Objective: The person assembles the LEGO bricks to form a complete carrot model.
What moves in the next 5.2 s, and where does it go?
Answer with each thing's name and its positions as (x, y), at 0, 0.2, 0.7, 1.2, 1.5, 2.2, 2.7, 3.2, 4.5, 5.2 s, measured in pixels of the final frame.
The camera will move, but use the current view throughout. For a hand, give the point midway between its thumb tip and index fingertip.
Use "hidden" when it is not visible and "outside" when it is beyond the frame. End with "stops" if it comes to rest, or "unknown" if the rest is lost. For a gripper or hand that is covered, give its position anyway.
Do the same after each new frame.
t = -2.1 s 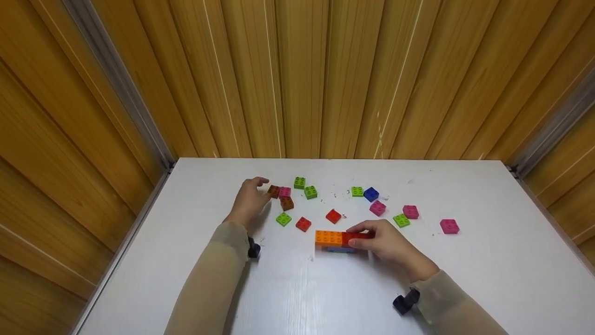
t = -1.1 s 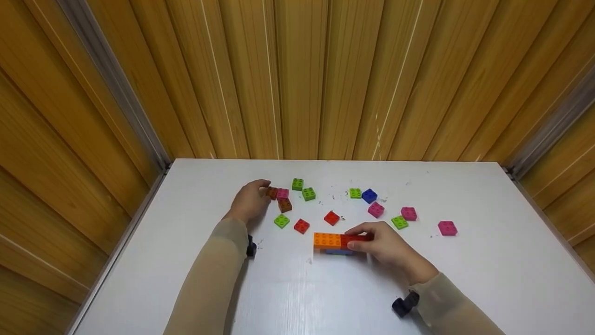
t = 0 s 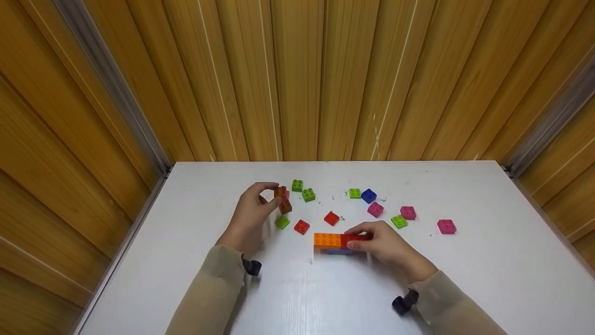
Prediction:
brown LEGO brick: (280, 193) (287, 192) (301, 201) (316, 217) (320, 224) (324, 237) stops
left hand: (285, 195) (293, 195) (307, 204) (321, 220) (326, 227) (332, 240) stops
right hand: (351, 243) (351, 242) (352, 244) (352, 245) (352, 245) (352, 245) (352, 245) (353, 245) (387, 226) (455, 219)

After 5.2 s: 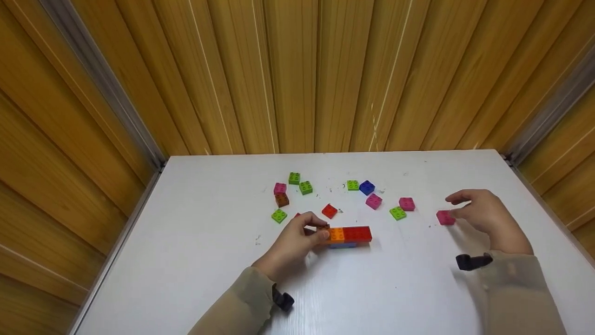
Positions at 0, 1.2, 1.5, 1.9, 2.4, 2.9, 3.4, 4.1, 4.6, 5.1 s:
pink LEGO brick: (445, 218) (441, 214) (437, 210) (427, 205) (407, 206) (397, 206) (384, 213) (369, 226) (366, 227) (364, 228)
right hand: (454, 209) (445, 215) (441, 212) (429, 208) (410, 210) (399, 209) (387, 217) (373, 231) (368, 232) (367, 231)

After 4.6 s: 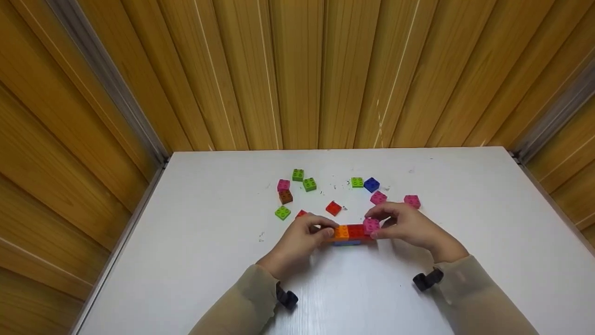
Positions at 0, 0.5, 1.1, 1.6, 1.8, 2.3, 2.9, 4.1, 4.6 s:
left hand: (340, 232) (340, 233) (340, 232) (341, 233) (340, 233) (340, 233) (340, 233) (340, 233) (304, 202)

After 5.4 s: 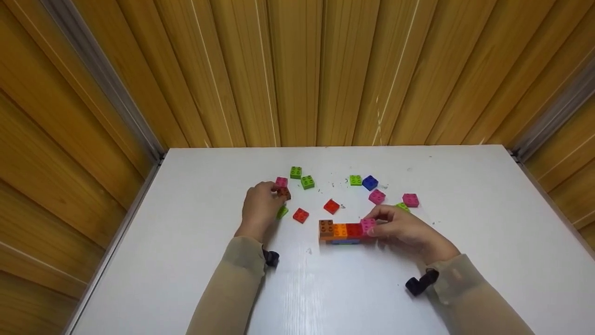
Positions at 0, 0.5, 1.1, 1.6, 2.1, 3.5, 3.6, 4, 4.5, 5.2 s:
brown LEGO brick: (284, 194) (283, 193) (294, 190) (316, 197) (332, 210) (342, 225) stops
left hand: (288, 196) (288, 197) (298, 195) (318, 201) (336, 213) (347, 229) stops

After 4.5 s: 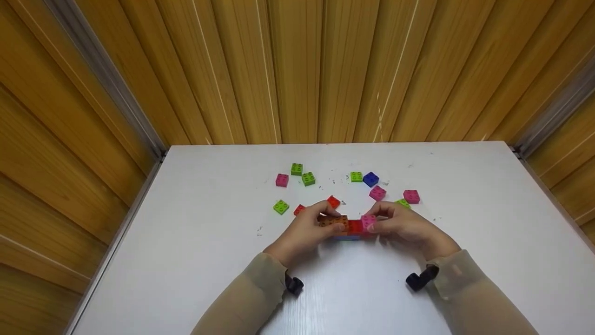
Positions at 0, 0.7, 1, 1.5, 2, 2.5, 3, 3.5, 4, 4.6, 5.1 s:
pink LEGO brick: (411, 196) (411, 196) (411, 196) (411, 196) (411, 196) (411, 196) (412, 192) (397, 189) (374, 198) (358, 215) (354, 224)
right hand: (373, 228) (373, 225) (387, 206) (422, 186) (418, 192) (416, 196) (417, 192) (402, 190) (380, 199) (363, 218) (361, 228)

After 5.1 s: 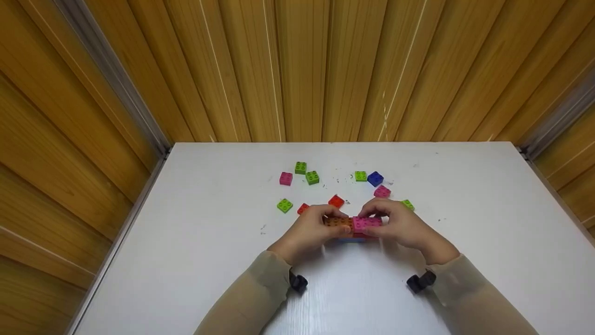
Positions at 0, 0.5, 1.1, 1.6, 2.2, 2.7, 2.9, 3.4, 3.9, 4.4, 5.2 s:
left hand: (355, 229) (355, 228) (355, 228) (355, 228) (354, 229) (354, 229) (354, 229) (356, 229) (356, 228) (323, 185) (291, 180)
right hand: (365, 227) (365, 227) (361, 226) (361, 226) (361, 226) (361, 227) (361, 226) (375, 226) stops

